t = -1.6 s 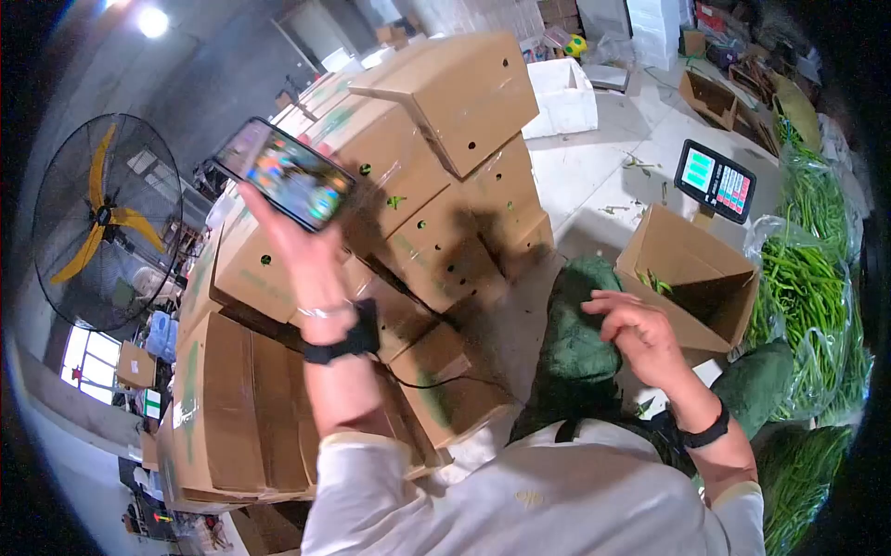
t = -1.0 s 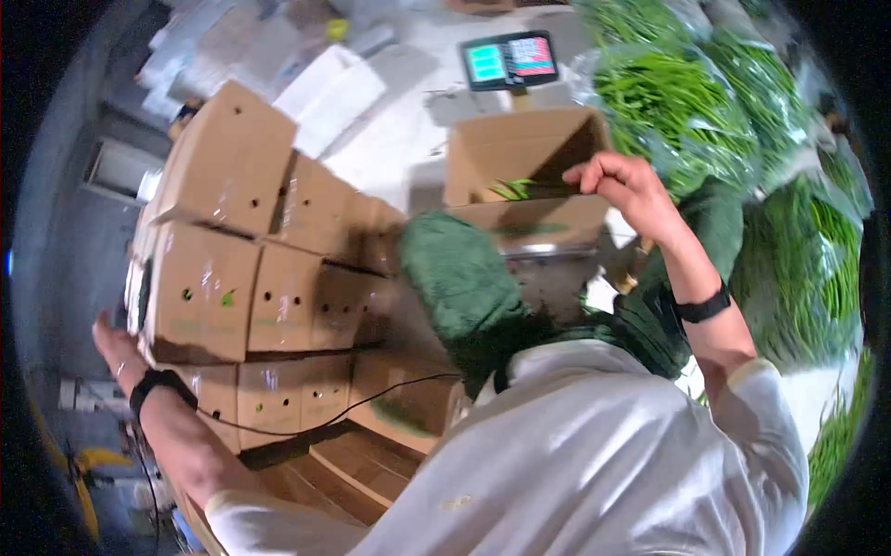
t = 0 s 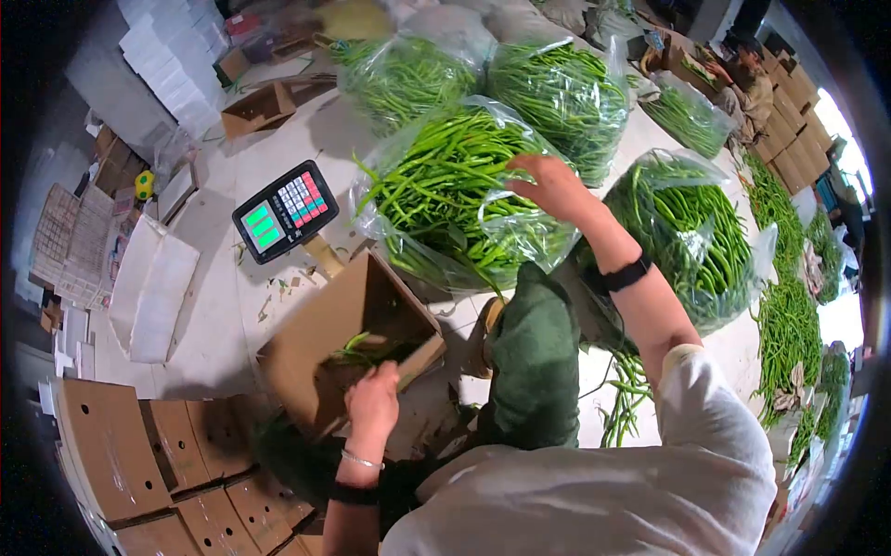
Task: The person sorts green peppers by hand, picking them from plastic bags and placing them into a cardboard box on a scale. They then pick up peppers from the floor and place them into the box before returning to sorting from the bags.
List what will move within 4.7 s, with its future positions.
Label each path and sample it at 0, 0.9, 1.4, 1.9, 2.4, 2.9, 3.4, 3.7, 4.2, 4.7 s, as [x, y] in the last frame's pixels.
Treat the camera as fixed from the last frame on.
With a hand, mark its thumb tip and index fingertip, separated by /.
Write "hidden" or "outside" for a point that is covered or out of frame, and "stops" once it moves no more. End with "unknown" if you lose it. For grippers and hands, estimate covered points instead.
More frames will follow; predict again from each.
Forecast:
small bunch of green peppers: hidden hidden [442, 155] [476, 145] [489, 143] [355, 374] [331, 397] [305, 417] [286, 427] [295, 409]
left hand: [394, 380]/[393, 373] [230, 307]/[239, 290] [220, 301]/[229, 288] [213, 308]/[225, 292] [266, 321]/[285, 283] [294, 385]/[294, 363] [265, 427]/[258, 404] [271, 451]/[256, 412] [259, 478]/[265, 451] [242, 471]/[252, 439]
right hand: [509, 187]/[508, 170] [478, 192]/[466, 157] [471, 155]/[449, 143] [506, 157]/[508, 132] [496, 209]/[486, 200] [376, 374]/[365, 374] [387, 299]/[369, 318] [289, 385]/[290, 368] [295, 492]/[264, 460] [291, 469]/[269, 446]

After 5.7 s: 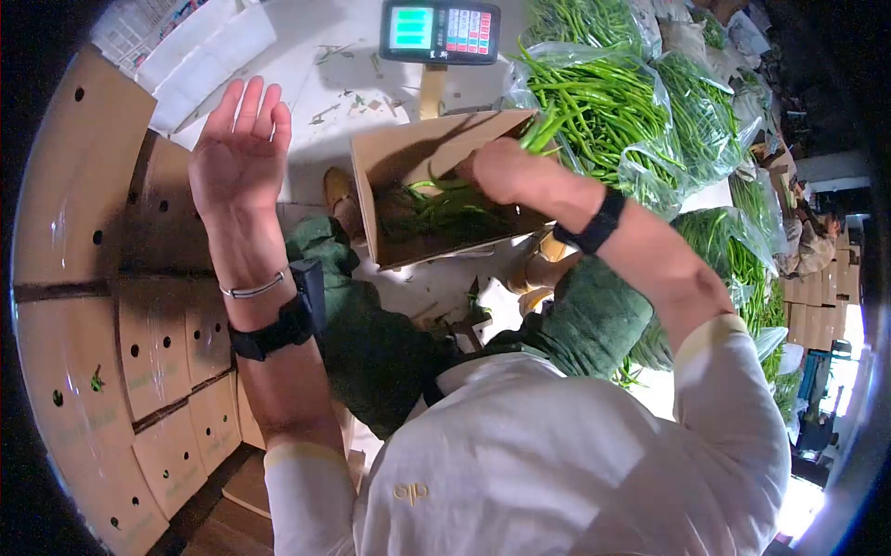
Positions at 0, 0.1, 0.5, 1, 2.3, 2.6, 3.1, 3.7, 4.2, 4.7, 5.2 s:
small bunch of green peppers: [526, 143] [482, 169] [449, 210] [449, 210] [449, 210] hidden hidden hidden hidden hidden hidden
large bunch of green peppers: hidden hidden hidden hidden [627, 80] [614, 48] [451, 94] [441, 87] [445, 90] [435, 84] [432, 79]
left hand: [230, 99]/[243, 85] [241, 94]/[254, 79] [300, 87]/[315, 73] [337, 52]/[344, 47] [417, 42]/[427, 41] [500, 65]/[511, 68] [441, 56]/[454, 53] [428, 52]/[441, 45] [429, 52]/[439, 47] [419, 49]/[431, 41] [415, 45]/[429, 38]
right hand: [485, 179]/[475, 175] [469, 195]/[456, 188] [521, 165]/[510, 144] [573, 93]/[570, 88] [645, 112]/[651, 104] [619, 86]/[622, 84] [546, 77]/[551, 77] [550, 82]/[541, 78] [614, 73]/[614, 70] [595, 65]/[596, 65] [554, 62]/[563, 60]

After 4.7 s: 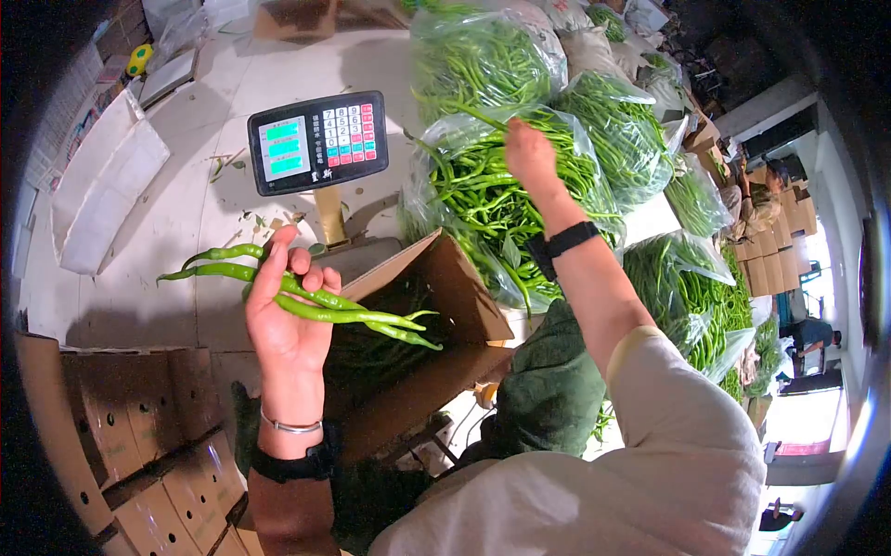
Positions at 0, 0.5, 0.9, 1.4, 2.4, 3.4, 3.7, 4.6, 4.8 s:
large bunch of green peppers: [309, 295] [304, 288] [350, 290] [329, 277] [359, 287] [359, 284] [359, 278] [345, 270] [345, 265]
left hand: [275, 250]/[288, 228] [270, 245]/[284, 222] [315, 248]/[327, 226] [288, 238]/[300, 217] [342, 251]/[354, 225] [298, 249]/[323, 239] [307, 243]/[313, 225] [299, 237]/[307, 220] [300, 233]/[311, 216]
right hand: [504, 139]/[505, 136] [455, 152]/[464, 144] [421, 308]/[390, 267] [506, 196]/[503, 170] [384, 252]/[385, 235] [431, 288]/[414, 248] [520, 160]/[519, 152] [534, 134]/[524, 121] [517, 135]/[506, 124]

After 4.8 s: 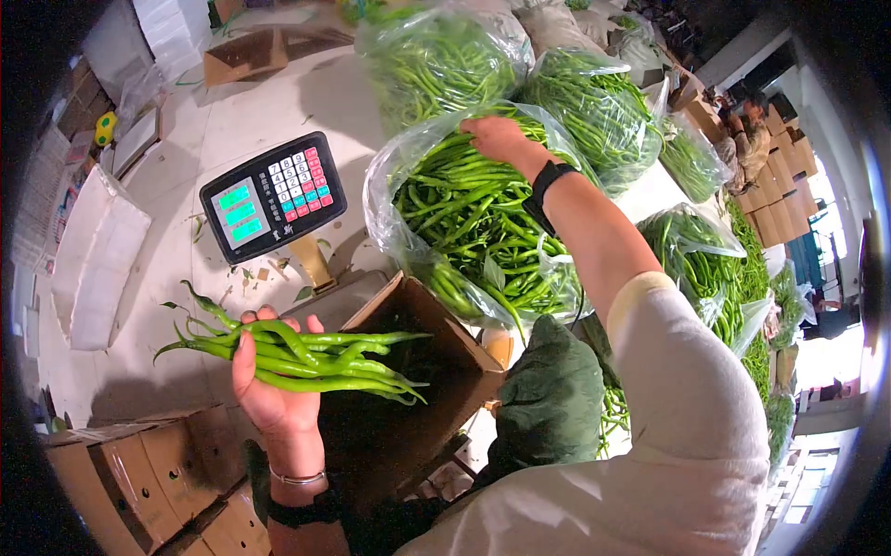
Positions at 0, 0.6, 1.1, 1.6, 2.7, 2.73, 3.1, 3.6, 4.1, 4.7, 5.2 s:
left hand: [245, 337]/[252, 316] [242, 341]/[245, 321] [237, 339]/[247, 318] [238, 339]/[242, 317] [239, 345]/[244, 327] [238, 345]/[244, 327] [237, 347]/[245, 329] [234, 341]/[239, 321] [232, 338]/[233, 319] [237, 330]/[241, 311] [236, 331]/[241, 312]
right hand: [479, 142]/[465, 132] [469, 158]/[454, 149] [447, 153]/[436, 150] [460, 151]/[448, 149] [637, 265]/[630, 257] [644, 263]/[637, 256] [644, 350]/[646, 343] [547, 234]/[533, 210] [507, 187]/[483, 168] [488, 179]/[473, 145] [486, 180]/[473, 132]

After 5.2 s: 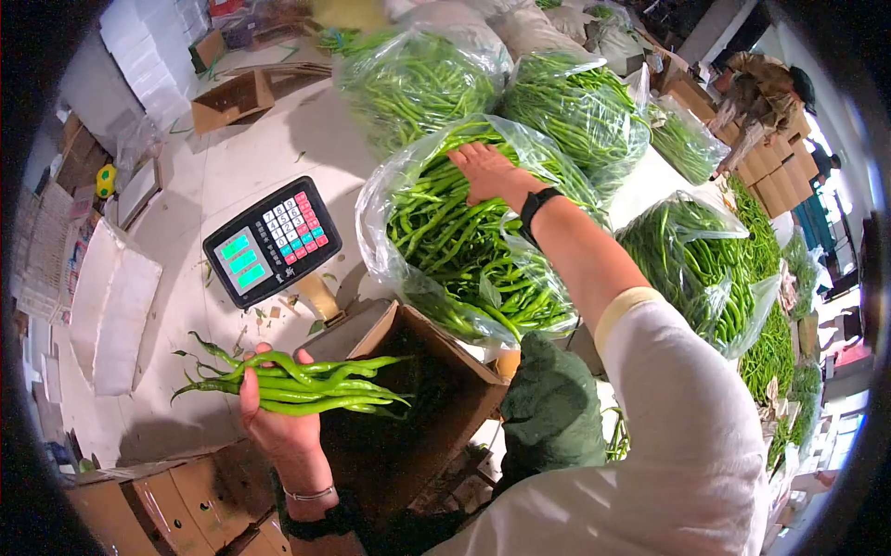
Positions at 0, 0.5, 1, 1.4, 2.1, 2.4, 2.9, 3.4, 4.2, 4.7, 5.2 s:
large bunch of green peppers: [297, 384] [292, 383] [281, 388] [281, 390] [278, 402] [284, 410] [381, 454] [406, 510] [367, 498] [374, 437] [370, 446]
handful of long green peppers: hidden hidden hidden [441, 184] [438, 182] [492, 160] [608, 219] [415, 489] [368, 486] [370, 427] [364, 438]
left hand: [246, 373]/[249, 356] [244, 373]/[249, 353] [239, 377]/[241, 356] [239, 380]/[239, 362] [233, 389]/[232, 373] [234, 397]/[235, 383] [297, 441]/[309, 424] [339, 522]/[344, 467] [310, 512]/[310, 466] [333, 460]/[338, 417] [360, 462]/[360, 422]
right hand: [472, 200]/[453, 155] [475, 203]/[460, 163] [478, 208]/[452, 170] [481, 211]/[454, 171] [478, 200]/[450, 167] [549, 184]/[514, 126] [642, 297]/[582, 226] [435, 535]/[394, 463] [414, 514]/[331, 479] [409, 440]/[349, 420] [413, 420]/[356, 417]

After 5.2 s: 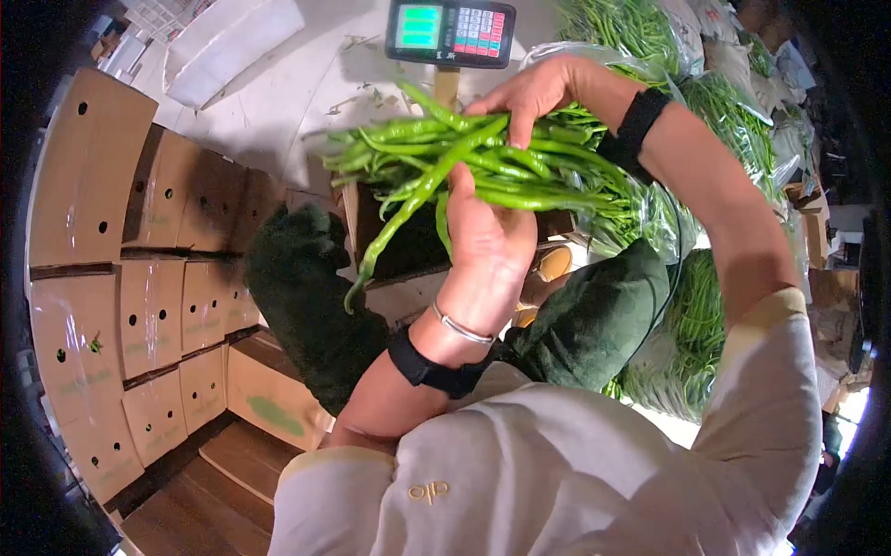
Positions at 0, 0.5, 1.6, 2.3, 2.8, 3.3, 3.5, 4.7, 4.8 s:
large bunch of green peppers: [459, 161] [440, 193] [448, 205] [437, 177] [442, 162] [474, 186] [429, 173] [452, 198] [457, 198]
handful of long green peppers: [462, 150] [445, 183] hidden hidden hidden hidden hidden hidden hidden
left hand: [449, 156]/[477, 128] [399, 196]/[432, 169] [406, 191]/[410, 186] [387, 183]/[389, 166] [379, 174]/[392, 144] [413, 228]/[425, 172] [353, 211]/[379, 147] [409, 230]/[435, 187] [410, 224]/[438, 188]
right hand: [519, 159]/[457, 146] [471, 193]/[444, 177] [618, 131]/[614, 121] [601, 131]/[598, 118] [592, 147]/[590, 130] [585, 159]/[584, 136] [590, 167]/[588, 144] [574, 174]/[579, 158] [572, 175]/[577, 160]

